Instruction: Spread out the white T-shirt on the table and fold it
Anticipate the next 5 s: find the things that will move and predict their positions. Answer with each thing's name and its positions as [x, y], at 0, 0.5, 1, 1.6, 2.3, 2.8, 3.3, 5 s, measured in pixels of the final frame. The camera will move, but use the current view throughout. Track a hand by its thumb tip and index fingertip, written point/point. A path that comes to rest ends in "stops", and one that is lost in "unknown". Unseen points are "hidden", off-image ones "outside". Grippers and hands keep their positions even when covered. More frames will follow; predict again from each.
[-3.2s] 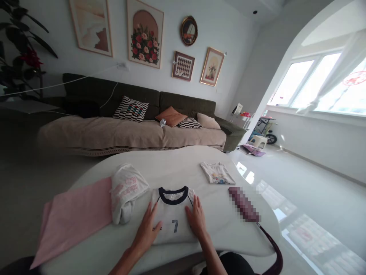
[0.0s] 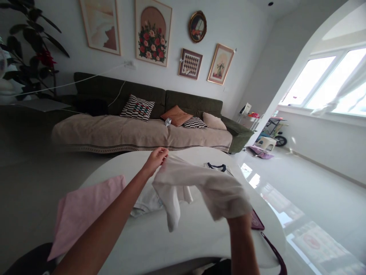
white T-shirt with pink print: [194, 186] [256, 220] [223, 210] [178, 165] [211, 173] [195, 175] [187, 182] [194, 156]
pale garment with blue print: [147, 202] [160, 191] [117, 190] stops
left hand: [170, 152]/[170, 155] [164, 179]/[164, 174] [154, 179]/[152, 170] [171, 121]/[176, 125] [159, 136]/[162, 136] [137, 116]/[139, 114] [146, 125]/[148, 124] [133, 105]/[134, 104]

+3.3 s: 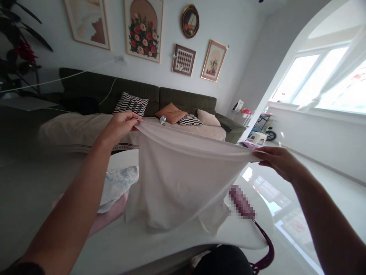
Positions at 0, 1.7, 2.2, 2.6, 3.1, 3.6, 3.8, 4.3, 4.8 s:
white T-shirt with pink print: [183, 176] [189, 150] [178, 186] [182, 136] [176, 195] [178, 196] [178, 196] [174, 199] [175, 199]
left hand: [141, 122]/[143, 121] [128, 102]/[128, 100] [133, 119]/[131, 120] [135, 114]/[135, 115] [140, 220]/[142, 220] [145, 217]/[147, 220] [158, 206]/[160, 199] [156, 237]/[163, 234] [151, 239]/[154, 243]
right hand: [262, 144]/[263, 149] [290, 134]/[293, 136] [240, 149]/[247, 155] [242, 131]/[240, 133] [221, 215]/[218, 214] [169, 217]/[171, 204] [160, 221]/[162, 205] [211, 230]/[207, 231] [210, 230]/[208, 235]

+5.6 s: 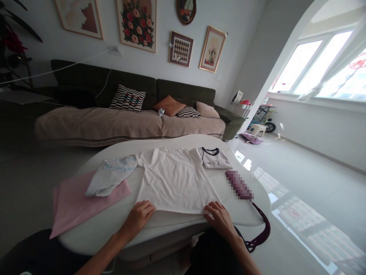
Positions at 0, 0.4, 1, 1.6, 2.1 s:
left hand: [155, 210]/[157, 213] [155, 210]/[158, 210] [151, 229]/[154, 229] [163, 184]/[163, 176] [148, 154]/[149, 151]
right hand: [206, 213]/[204, 213] [210, 209]/[205, 209] [207, 218]/[205, 220] [195, 181]/[194, 178] [202, 154]/[198, 147]

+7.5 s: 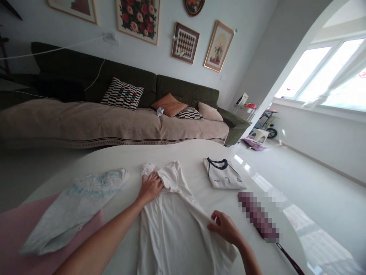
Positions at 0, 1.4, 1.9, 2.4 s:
white T-shirt with pink print: [174, 222] [165, 217] stops
left hand: [162, 183]/[164, 181] [182, 180]/[179, 171] [187, 174]/[179, 162] [183, 183]/[176, 171]
right hand: [211, 225]/[213, 223] [193, 243]/[187, 226] unknown

